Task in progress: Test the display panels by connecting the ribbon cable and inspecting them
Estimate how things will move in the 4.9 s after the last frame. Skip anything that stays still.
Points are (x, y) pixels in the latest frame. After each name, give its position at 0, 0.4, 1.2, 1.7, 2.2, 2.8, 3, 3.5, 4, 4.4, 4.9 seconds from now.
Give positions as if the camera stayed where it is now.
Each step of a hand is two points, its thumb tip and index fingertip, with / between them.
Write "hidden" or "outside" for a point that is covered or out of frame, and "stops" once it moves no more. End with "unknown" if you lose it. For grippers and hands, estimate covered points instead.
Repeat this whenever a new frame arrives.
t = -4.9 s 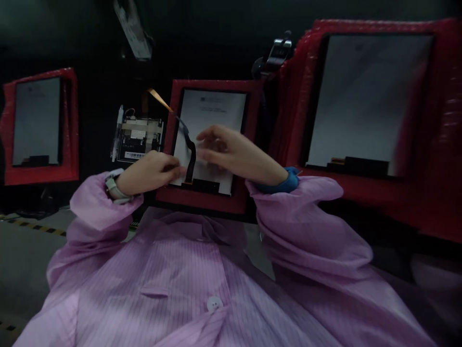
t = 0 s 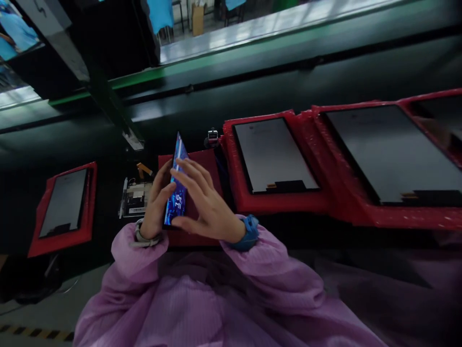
display panel with silver back: (177, 183) (186, 200) (187, 199) (186, 201) (218, 196) (194, 200) (193, 199) stops
black and orange ribbon cable: (152, 185) (152, 185) (152, 185) (152, 185) (152, 185) (152, 185) (152, 185) (163, 190) stops
left hand: (174, 182)/(174, 165) (184, 205)/(184, 181) (155, 214)/(154, 203) (155, 214)/(155, 204) (170, 224)/(173, 215) (161, 218)/(161, 207) (169, 220)/(168, 215) (167, 218)/(169, 213) stops
right hand: (169, 222)/(167, 169) (186, 178)/(168, 169) (192, 186)/(168, 164) (190, 183)/(169, 163) (222, 164)/(219, 139) (204, 174)/(202, 157) (201, 170)/(203, 153) (186, 229)/(186, 233) stops

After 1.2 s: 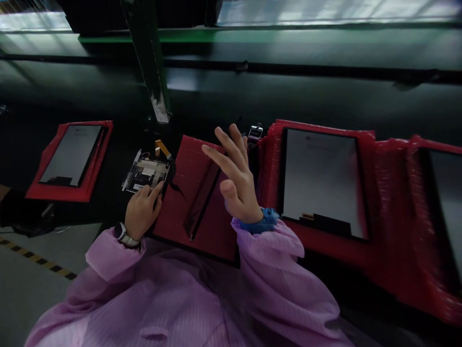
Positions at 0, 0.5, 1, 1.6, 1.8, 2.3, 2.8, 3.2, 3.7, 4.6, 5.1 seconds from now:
display panel with silver back: (205, 196) (204, 197) (236, 200) (203, 193) stops
black and orange ribbon cable: (172, 169) (172, 169) (172, 169) (172, 169) (172, 169) (180, 175) (183, 174) (182, 174) (181, 174) (167, 181) (172, 189)
left hand: (159, 195)/(161, 183) (159, 195)/(163, 184) (172, 211)/(178, 202) (165, 202)/(169, 190) (173, 207)/(173, 200) (171, 204)/(175, 199) (169, 202)/(173, 197) stops
right hand: (224, 186)/(201, 147) (223, 182)/(202, 146) (260, 168)/(270, 136) (226, 170)/(231, 150) (226, 165)/(236, 145) (188, 222)/(187, 226) (190, 225)/(187, 230) (188, 226)/(187, 229) (188, 223)/(187, 227) (192, 225)/(188, 227) (208, 225)/(205, 216)

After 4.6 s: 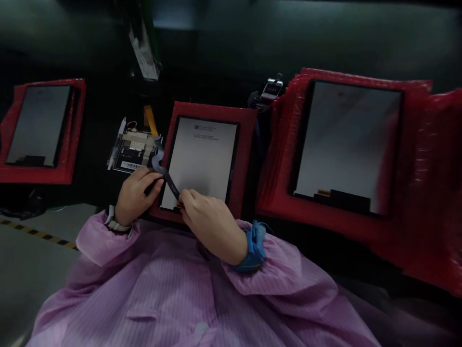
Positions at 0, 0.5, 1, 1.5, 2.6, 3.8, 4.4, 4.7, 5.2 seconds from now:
black and orange ribbon cable: (157, 157) (164, 167) (167, 153) (169, 142) (168, 146) (171, 152) (180, 147) (171, 151) (171, 153)
left hand: (161, 180)/(164, 178) (162, 180)/(164, 178) (161, 160)/(162, 160) (164, 141)/(167, 141) (157, 141)/(166, 141) (165, 149)/(167, 156) (162, 142)/(162, 152) (163, 142)/(162, 151) (165, 147)/(163, 154)
right hand: (188, 206)/(184, 208) (206, 206)/(203, 196) (172, 162)/(185, 140) (172, 161)/(180, 143) (169, 157)/(166, 142) (170, 155)/(171, 160) (178, 142)/(187, 156) (171, 150)/(177, 160) (168, 152)/(172, 162)

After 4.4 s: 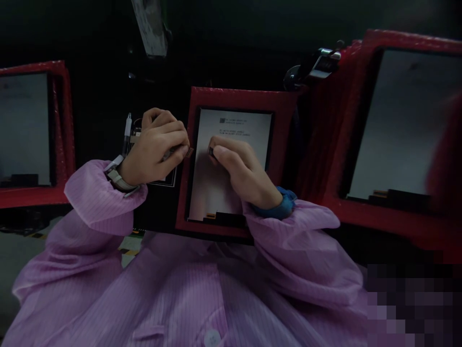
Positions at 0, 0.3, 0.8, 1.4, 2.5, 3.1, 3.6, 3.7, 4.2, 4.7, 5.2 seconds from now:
black and orange ribbon cable: (209, 150) (196, 155) (194, 156) (194, 156) (197, 155) (206, 155) (205, 143) (212, 132) (227, 143) (232, 141) (243, 149)
left hand: (188, 147)/(184, 156) (189, 147)/(185, 156) (191, 152)/(186, 159) (192, 153)/(188, 161) (197, 157)/(188, 156) (189, 139)/(176, 148) (180, 142)/(200, 136) (187, 155)/(203, 158) (207, 186)/(210, 186) (208, 221)/(219, 213) (195, 218)/(223, 219)
right hand: (212, 148)/(225, 165) (201, 157)/(208, 168) (195, 158)/(198, 168) (194, 158)/(198, 168) (195, 159)/(199, 168) (228, 179)/(238, 184) (211, 184)/(216, 177) (212, 184)/(219, 179) (217, 190)/(229, 187) (219, 186)/(233, 185) (236, 189)/(244, 186)

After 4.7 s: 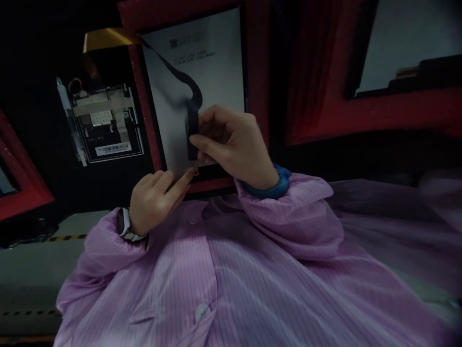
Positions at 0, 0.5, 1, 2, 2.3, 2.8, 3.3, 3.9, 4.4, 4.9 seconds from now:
black and orange ribbon cable: (180, 76) (193, 80) (158, 120) (152, 132) (155, 125) (165, 93) (162, 110) (163, 112) stops
left hand: (188, 185)/(197, 173) (177, 186)/(202, 178) (183, 184)/(194, 175) stops
right hand: (183, 141)/(198, 135) (193, 135)/(208, 130) (193, 134)/(182, 137) (212, 168)/(186, 157) (208, 170)/(189, 163) (192, 161)/(194, 164) (196, 164)/(196, 169) (199, 164)/(198, 171) stops

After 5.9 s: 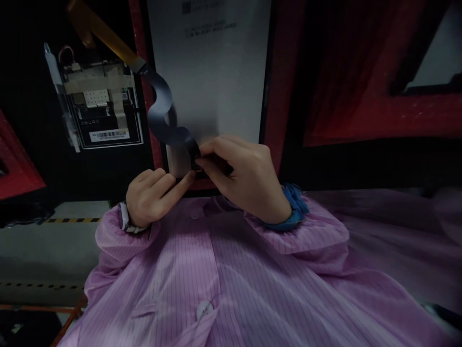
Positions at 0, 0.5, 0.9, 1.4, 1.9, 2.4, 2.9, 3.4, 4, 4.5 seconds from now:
black and orange ribbon cable: (162, 97) (161, 95) (161, 95) (164, 94) (163, 94) (163, 92) (166, 92) (168, 85) stops
left hand: (182, 180)/(192, 174) (182, 180)/(191, 174) (184, 180)/(188, 172) (182, 179)/(193, 173) (183, 179)/(191, 173) (183, 179)/(190, 173) (183, 179)/(190, 172) (184, 175)/(192, 169) stops
right hand: (201, 157)/(199, 165) (203, 158)/(199, 164) (202, 159)/(203, 167) (198, 160)/(206, 165) (197, 159)/(204, 166) (198, 160)/(207, 167) (201, 158)/(210, 166) (204, 148)/(210, 154) (204, 143)/(207, 152) (206, 142)/(208, 152)

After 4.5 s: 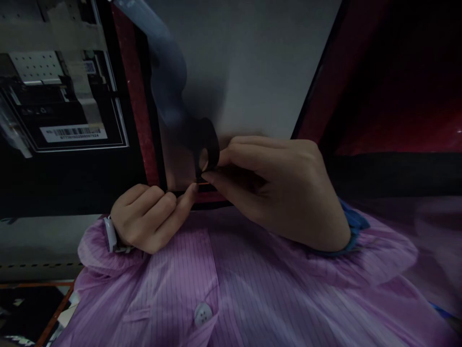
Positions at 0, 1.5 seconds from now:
black and orange ribbon cable: (168, 66) (164, 77)
right hand: (214, 168)/(215, 184) (206, 176)/(209, 180)

